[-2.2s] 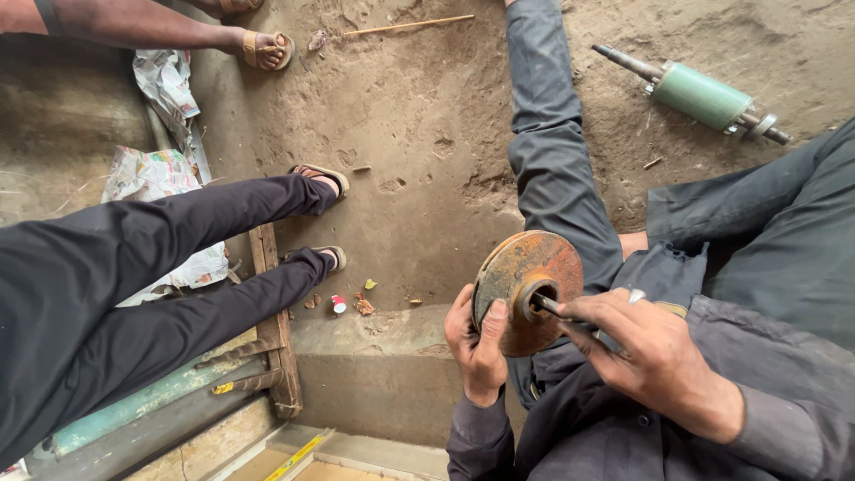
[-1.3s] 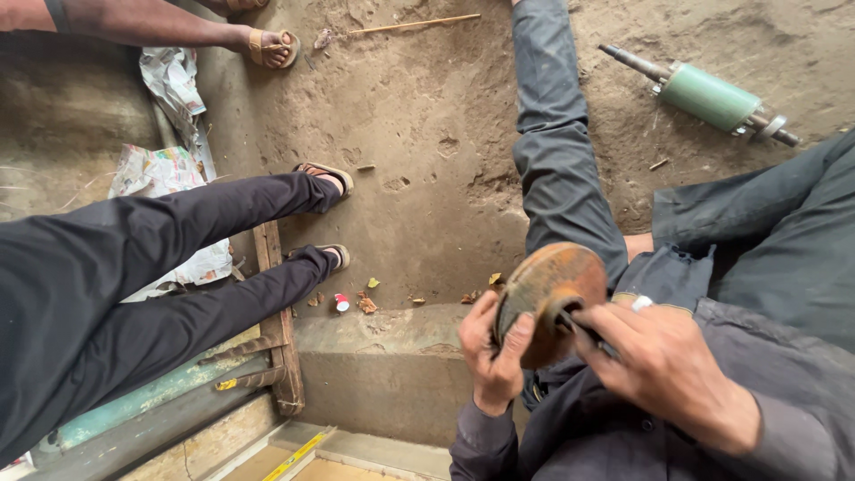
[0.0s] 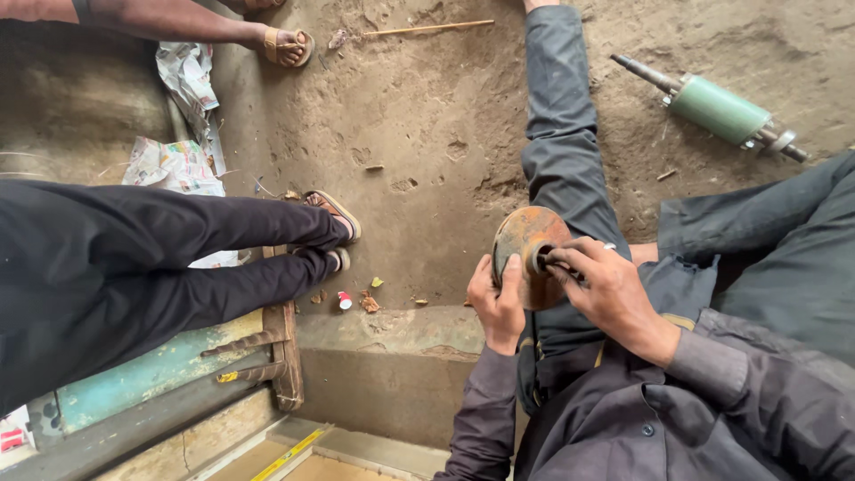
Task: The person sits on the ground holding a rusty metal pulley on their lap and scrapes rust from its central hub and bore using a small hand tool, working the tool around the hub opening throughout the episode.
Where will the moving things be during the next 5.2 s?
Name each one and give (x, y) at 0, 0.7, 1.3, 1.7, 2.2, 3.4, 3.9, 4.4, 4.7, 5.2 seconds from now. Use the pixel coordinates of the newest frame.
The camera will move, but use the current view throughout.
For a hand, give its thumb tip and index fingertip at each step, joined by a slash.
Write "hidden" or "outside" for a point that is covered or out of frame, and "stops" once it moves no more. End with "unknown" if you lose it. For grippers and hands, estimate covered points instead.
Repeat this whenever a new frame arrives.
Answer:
rusty metal pulley: (533, 257) (548, 243) (542, 239) (597, 277) (626, 294) (611, 304) stops
thin metal scraping tool: (561, 265) (567, 251) (557, 249) (606, 298) (644, 307) (642, 312) (620, 318) (627, 320) (628, 319) (617, 316)
left hand: (514, 257)/(515, 270) (531, 239)/(527, 247) (480, 241)/(503, 217) (540, 267)/(610, 248) (550, 268)/(631, 257) (535, 282)/(616, 270) (533, 284)/(621, 274) (533, 286)/(618, 276) (536, 285)/(622, 278) (533, 283)/(615, 270)
right hand: (555, 273)/(554, 256) (565, 253)/(565, 243) (570, 255)/(565, 241) (619, 298)/(609, 290) (660, 317)/(653, 303) (667, 320)/(670, 309) (636, 341)/(630, 322) (629, 328)/(639, 322) (623, 328)/(634, 317) (641, 341)/(623, 317)

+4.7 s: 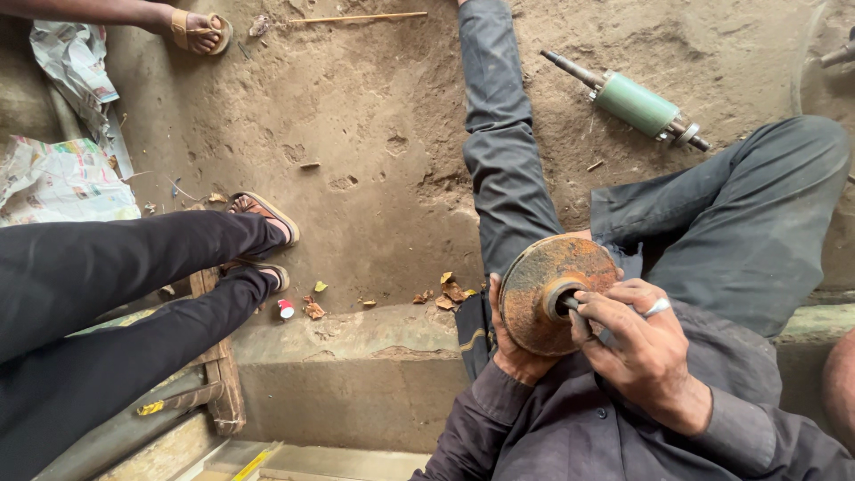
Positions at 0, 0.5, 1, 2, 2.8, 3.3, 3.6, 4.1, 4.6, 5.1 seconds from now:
rusty metal pulley: (558, 294) (554, 293) (556, 293) (561, 296) (560, 306) (558, 310) (556, 307) (552, 305) (538, 304) (536, 302)
thin metal scraping tool: (577, 306) (566, 304) (573, 305) (577, 306) (578, 317) (582, 323) (576, 315) (569, 312) stops
left hand: (486, 279)/(565, 266) (483, 277)/(559, 260) (482, 280)/(558, 261) (480, 277)/(571, 249) (608, 330)/(604, 280) (613, 314)/(610, 274) (567, 288)/(596, 254) (557, 282)/(594, 260) (533, 279)/(566, 250) (585, 304)/(565, 250)
right hand: (572, 315)/(583, 304) (589, 326)/(573, 305) (589, 325)/(580, 305) (593, 318)/(587, 302) (592, 326)/(584, 309) (590, 330)/(586, 318) (588, 325)/(584, 311) (585, 327)/(580, 310) (583, 327)/(581, 315) (580, 317)/(587, 306)

